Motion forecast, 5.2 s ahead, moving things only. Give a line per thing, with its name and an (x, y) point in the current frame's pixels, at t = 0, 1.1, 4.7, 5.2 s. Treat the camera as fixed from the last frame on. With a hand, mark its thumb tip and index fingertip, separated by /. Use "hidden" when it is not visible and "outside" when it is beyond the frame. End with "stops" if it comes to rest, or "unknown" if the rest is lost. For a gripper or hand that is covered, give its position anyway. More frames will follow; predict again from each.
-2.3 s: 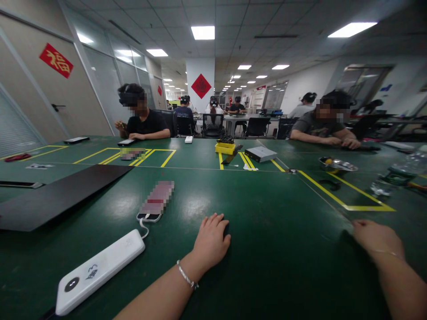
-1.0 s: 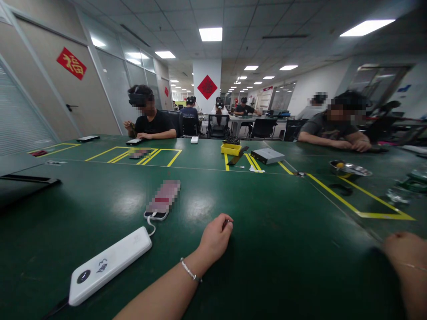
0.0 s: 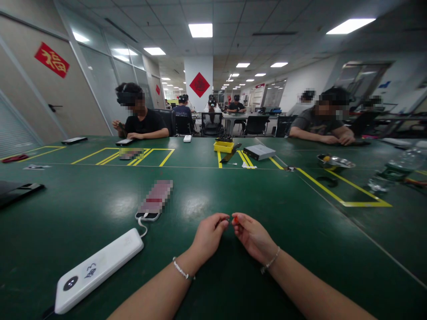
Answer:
small orange-red cap: (234, 220) (230, 219) (366, 224) (366, 224)
left hand: (226, 222)/(231, 219) (221, 228)/(224, 223) (233, 235)/(232, 220) (223, 221)/(225, 216)
right hand: (238, 216)/(235, 216) (235, 221)/(226, 217) (272, 214)/(272, 216) (299, 205)/(301, 198)

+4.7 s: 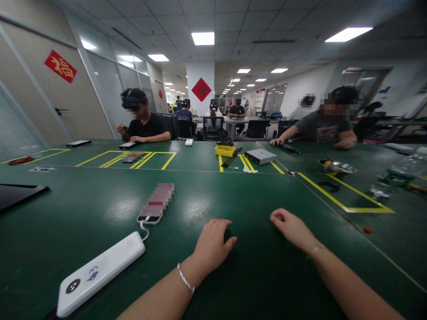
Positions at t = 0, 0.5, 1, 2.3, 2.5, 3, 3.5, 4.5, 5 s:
small red and black USB drive: hidden (223, 222) (219, 216) (220, 220) (218, 216) (222, 218) (226, 221) (274, 205) hidden
small orange-red cap: (368, 230) (368, 230) hidden (238, 217) (236, 217) (234, 217) (233, 218) (275, 202) hidden
left hand: (234, 239)/(233, 225) (224, 225)/(225, 220) (218, 217)/(222, 211) (219, 216)/(224, 216) (217, 215)/(223, 213) (223, 222)/(224, 216) (225, 225)/(229, 220) (226, 226)/(221, 212) (224, 227)/(224, 223)
right hand: (273, 218)/(273, 220) (300, 210)/(302, 203) (357, 231)/(356, 232) (239, 216)/(235, 214) (239, 214)/(234, 217) (237, 216)/(234, 214) (235, 219)/(232, 217) (276, 201)/(274, 199) unknown

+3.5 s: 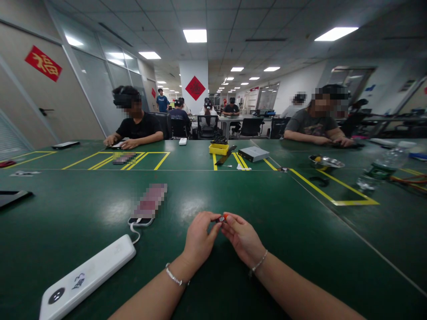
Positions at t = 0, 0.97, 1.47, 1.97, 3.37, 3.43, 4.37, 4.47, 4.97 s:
small red and black USB drive: (219, 220) (266, 201) hidden hidden hidden hidden (229, 234) (229, 233) (221, 224)
small orange-red cap: (225, 217) (267, 199) hidden hidden hidden hidden hidden hidden hidden
left hand: (218, 224)/(222, 218) (220, 225)/(215, 211) (218, 226)/(218, 221) (220, 230)/(221, 220) (223, 238)/(226, 223) (223, 238)/(226, 223) (229, 236)/(230, 231) (229, 235)/(230, 231) (212, 219)/(218, 216)
right hand: (228, 217)/(225, 215) (268, 198)/(267, 196) unknown

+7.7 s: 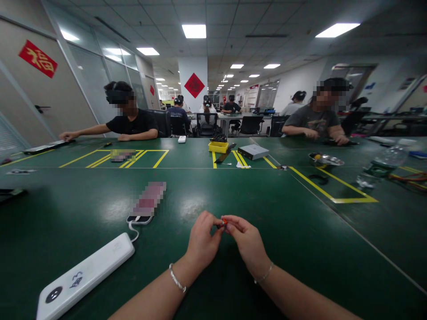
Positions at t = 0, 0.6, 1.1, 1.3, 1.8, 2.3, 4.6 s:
small orange-red cap: (225, 221) (221, 220) (223, 219) (222, 220) (311, 201) hidden (363, 224)
left hand: (220, 227)/(223, 226) (217, 226)/(218, 226) (217, 225)/(214, 218) (220, 227)/(217, 223) (219, 228)/(219, 218) (221, 231)/(222, 221) (226, 234)/(229, 224)
right hand: (225, 225)/(224, 218) (227, 238)/(222, 214) (224, 229)/(222, 212) (224, 226)/(221, 217) (305, 203)/(303, 200) (355, 224)/(363, 217) (307, 209)/(313, 215)

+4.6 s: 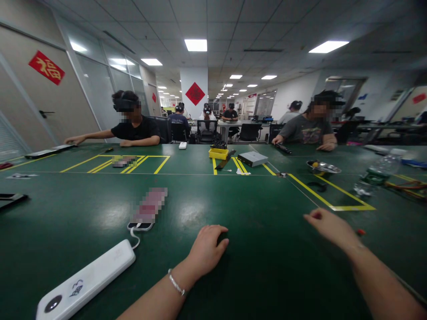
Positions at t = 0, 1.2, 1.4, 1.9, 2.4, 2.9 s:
small orange-red cap: (361, 232) hidden hidden (228, 226) (227, 224) (224, 226)
left hand: (227, 241)/(230, 231) (219, 228)/(218, 226) (219, 226)/(220, 225) (219, 227)/(219, 222) (219, 232)/(220, 227) (222, 232)/(222, 230)
right hand: (306, 216)/(312, 222) (338, 224)/(331, 222) (291, 214)/(287, 210) (231, 219)/(229, 222) (229, 227)/(227, 221) (225, 224)/(222, 225)

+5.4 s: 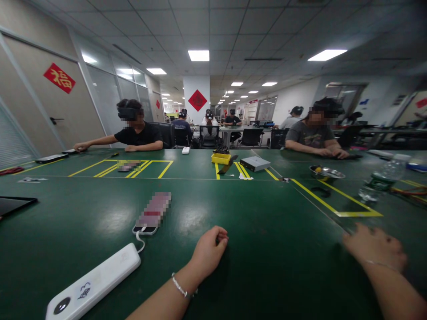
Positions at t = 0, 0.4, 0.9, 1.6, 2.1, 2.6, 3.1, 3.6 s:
small red and black USB drive: hidden (388, 256) (320, 244) (240, 231) (229, 232) (224, 229) (227, 232) (234, 239)
small orange-red cap: hidden (373, 243) (373, 243) (373, 243) (373, 243) (310, 239) (242, 236) (238, 232)
left hand: (225, 240)/(228, 235) (226, 245)/(229, 232) (227, 246)/(230, 235) (233, 242)/(233, 231) (229, 236)/(226, 233) (226, 232)/(222, 231) (228, 236)/(227, 234) (236, 246)/(233, 242)
right hand: (340, 230)/(346, 225) (236, 250)/(229, 235) unknown

